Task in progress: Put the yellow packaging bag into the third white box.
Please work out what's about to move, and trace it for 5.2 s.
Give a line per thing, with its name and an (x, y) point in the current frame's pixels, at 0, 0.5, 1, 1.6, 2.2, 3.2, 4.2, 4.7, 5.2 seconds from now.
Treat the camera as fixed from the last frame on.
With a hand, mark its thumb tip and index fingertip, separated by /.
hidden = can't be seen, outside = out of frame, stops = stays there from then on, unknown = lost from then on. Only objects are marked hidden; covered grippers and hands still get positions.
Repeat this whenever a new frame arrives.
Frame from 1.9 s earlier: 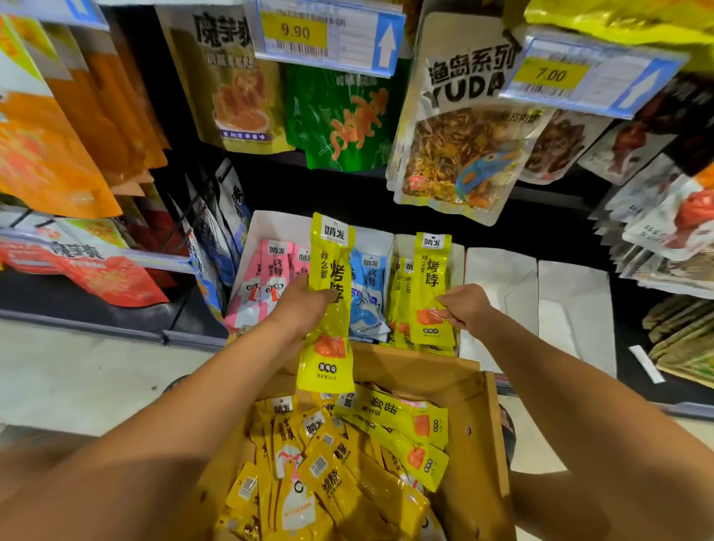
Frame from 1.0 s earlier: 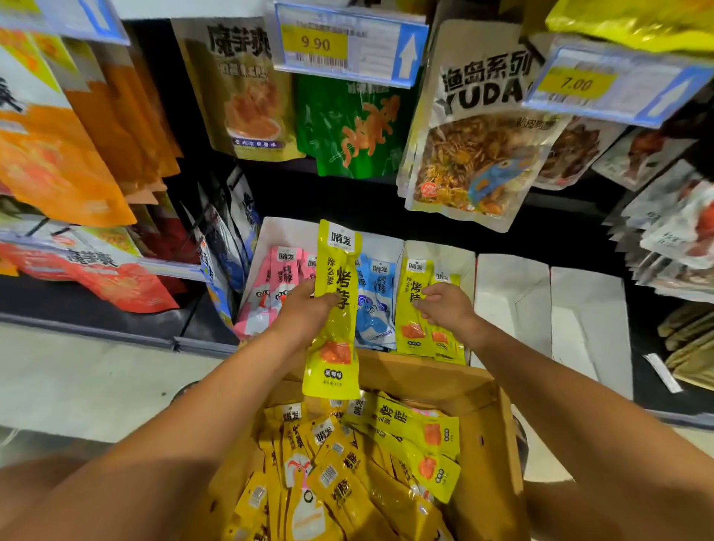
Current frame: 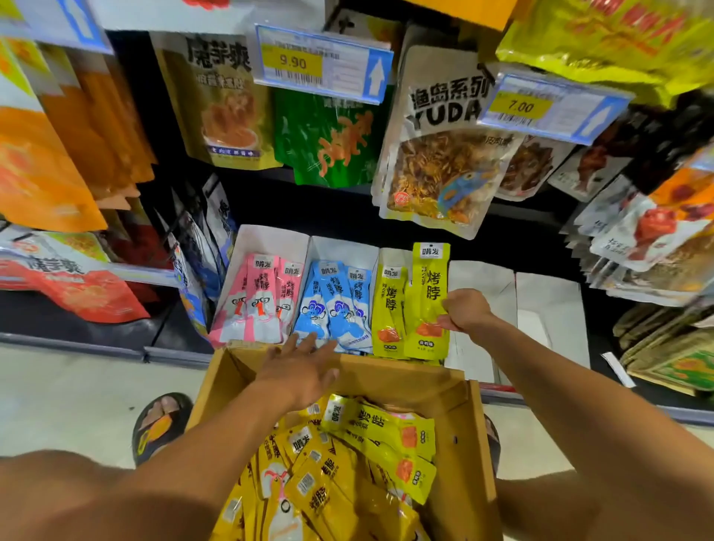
lime-yellow snack packet: (428, 301) (420, 312) (420, 318) (420, 310) stops
lime-yellow snack packet: (382, 424) (382, 424) (382, 424) (382, 424) (388, 421) (368, 437) (323, 357) (294, 372) (281, 382)
lime-yellow snack packet: (390, 460) (390, 460) (390, 460) (390, 460) (390, 460) (390, 460) (390, 460) (363, 453) (362, 459)
left hand: (338, 367)/(335, 337) (335, 380)/(333, 345) (333, 381)/(331, 346) (305, 394)/(300, 347) (323, 408)/(303, 352) (319, 415)/(300, 355) (321, 342)/(327, 350) (291, 353)/(291, 354) (282, 363)/(286, 374)
right hand: (446, 304)/(443, 303) (434, 318)/(432, 316) (422, 321)/(429, 325) (393, 371)/(391, 363) (388, 445)/(385, 413) (378, 445)/(380, 445) (344, 371)/(339, 351) (373, 454)/(371, 439) (360, 460)/(373, 443)

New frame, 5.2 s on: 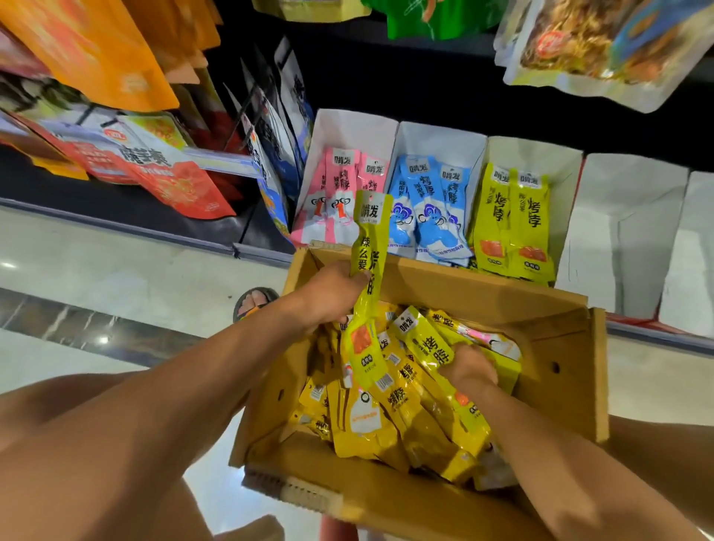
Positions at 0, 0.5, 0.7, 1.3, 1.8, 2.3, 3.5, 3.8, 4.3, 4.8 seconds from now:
lime-yellow snack packet: (367, 288) (376, 253) (381, 230) (460, 220) (450, 194) (423, 179) (411, 179) (420, 184) (440, 189) (533, 191)
lime-yellow snack packet: (443, 369) (455, 341) (482, 306) (513, 207) (553, 204) (540, 203) (496, 214) (502, 206) (512, 188) (512, 188)
left hand: (368, 267)/(372, 280) (380, 226)/(379, 236) (386, 206)/(382, 196) (501, 217)/(495, 196) (465, 189)/(461, 173) (433, 176)/(437, 161) (418, 175)/(419, 162) (421, 179)/(428, 169) (440, 192)/(445, 177) (428, 226)/(428, 190)
right hand: (440, 370)/(455, 356) (450, 352)/(454, 331) (470, 315)/(473, 287) (520, 219)/(527, 206) (566, 205)/(571, 201) (551, 208)/(557, 202) (487, 246)/(495, 204) (484, 210)/(492, 176) (415, 218)/(456, 165) (503, 206)/(539, 177)

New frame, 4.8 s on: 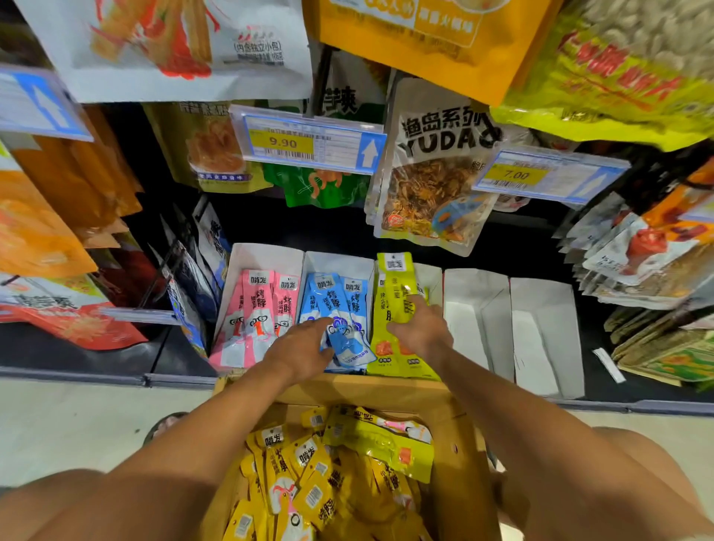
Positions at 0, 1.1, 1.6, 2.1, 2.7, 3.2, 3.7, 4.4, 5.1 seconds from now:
lime-yellow snack packet: (406, 312) (420, 324) (423, 322) (418, 324) (420, 320) (418, 326) (426, 338) stops
left hand: (333, 348)/(330, 316) (328, 363)/(330, 331) (327, 362)/(328, 333) (323, 358)/(329, 333) (324, 361)/(329, 331) (312, 378)/(326, 348) (323, 407)/(322, 359) (329, 410)/(324, 358) (328, 413)/(322, 360)
right hand: (388, 324)/(411, 297) (404, 338)/(423, 336) (409, 334)/(439, 326) (415, 339)/(427, 340) (422, 328)/(438, 328) (417, 340)/(428, 322) (394, 395)/(396, 394) (389, 458)/(391, 431) (394, 450)/(387, 440)

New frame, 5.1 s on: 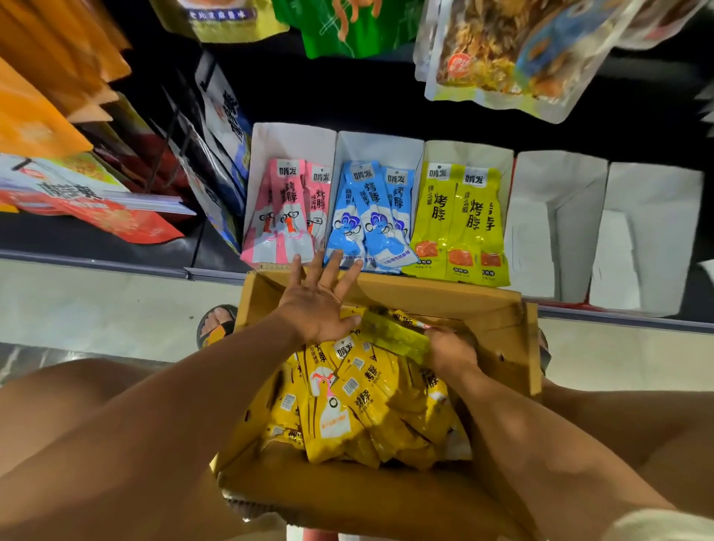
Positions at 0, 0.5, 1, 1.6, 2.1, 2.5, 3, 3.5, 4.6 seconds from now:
lime-yellow snack packet: (413, 342) (418, 331) (411, 250) (419, 211) (374, 221) (405, 231) (474, 230) (467, 225) (470, 232)
golden-yellow snack packet: (377, 416) (377, 416) (377, 416) (377, 416) (377, 416) (377, 416) (377, 416) (377, 416) (383, 431)
left hand: (363, 314)/(357, 259) (366, 283)/(357, 260) (367, 189)/(379, 192) (380, 186)/(372, 199) (371, 204)/(384, 214) (392, 205)/(392, 200) (362, 309)/(360, 269) (352, 312)/(358, 269) (331, 460)/(324, 434)
right hand: (434, 352)/(428, 343) (434, 342)/(429, 321) (439, 286)/(430, 259) (426, 221)/(416, 218) (389, 265)/(391, 214) (394, 262)/(413, 217) (456, 237)/(479, 218) (455, 238)/(470, 214) (407, 435)/(403, 418)

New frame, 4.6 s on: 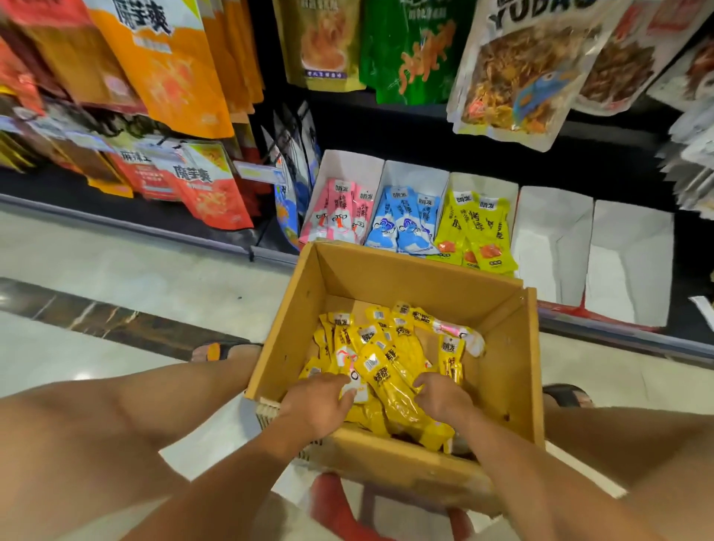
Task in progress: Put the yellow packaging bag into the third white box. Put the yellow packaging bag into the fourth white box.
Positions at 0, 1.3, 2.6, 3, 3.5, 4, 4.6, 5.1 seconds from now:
golden-yellow snack packet: (396, 393) (378, 342) (323, 352) (321, 354) (337, 349) (408, 290) (497, 231) (517, 232)
golden-yellow snack packet: hidden hidden (398, 369) (400, 377) (398, 334) (451, 281) (564, 224) (582, 228)
left hand: (354, 388)/(347, 380) (335, 324)/(357, 335) (317, 346)/(328, 344) (316, 347)/(326, 343) (330, 334)/(341, 338) (407, 265)/(413, 272) (510, 228)/(515, 221) (530, 222)/(527, 216)
right hand: (417, 399)/(414, 389) (394, 347)/(390, 346) (415, 391)/(422, 363) (409, 387)/(414, 386) (407, 342)/(418, 345) (442, 287)/(450, 295) (539, 237)/(531, 228) (564, 236)/(570, 242)

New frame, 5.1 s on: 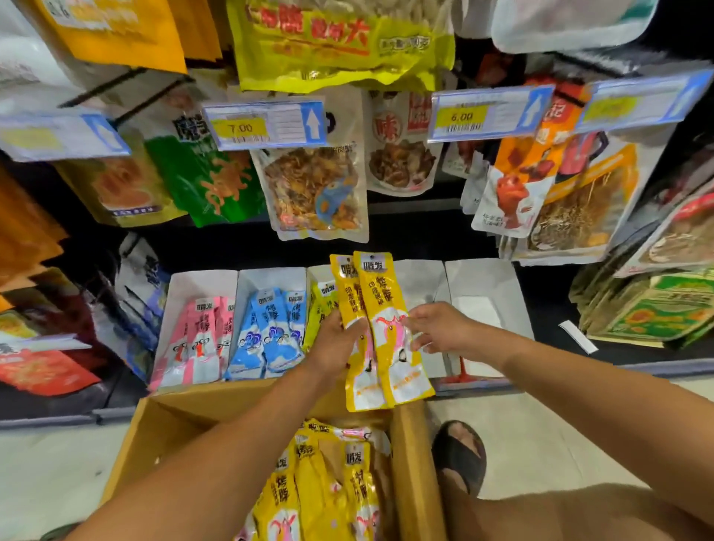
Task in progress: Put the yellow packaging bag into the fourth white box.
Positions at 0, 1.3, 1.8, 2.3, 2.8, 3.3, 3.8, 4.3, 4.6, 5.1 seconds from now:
golden-yellow snack packet: (356, 332) (347, 342) (348, 331) (389, 315) (426, 325) (422, 336) stops
left hand: (365, 319)/(364, 310) (347, 331)/(351, 330) (349, 323)/(347, 321) (361, 325)/(362, 311) (347, 352)/(344, 326) (346, 352)/(345, 328) (345, 353)/(342, 331) (257, 452)/(258, 415) outside/(197, 532) outside
right hand: (402, 323)/(410, 328) (407, 360)/(397, 335) (344, 347)/(347, 309) (378, 330)/(386, 288) (414, 331)/(422, 311) (416, 342)/(423, 322) (406, 344)/(410, 321) (336, 399)/(336, 366) (299, 522)/(304, 481) outside/(302, 522)

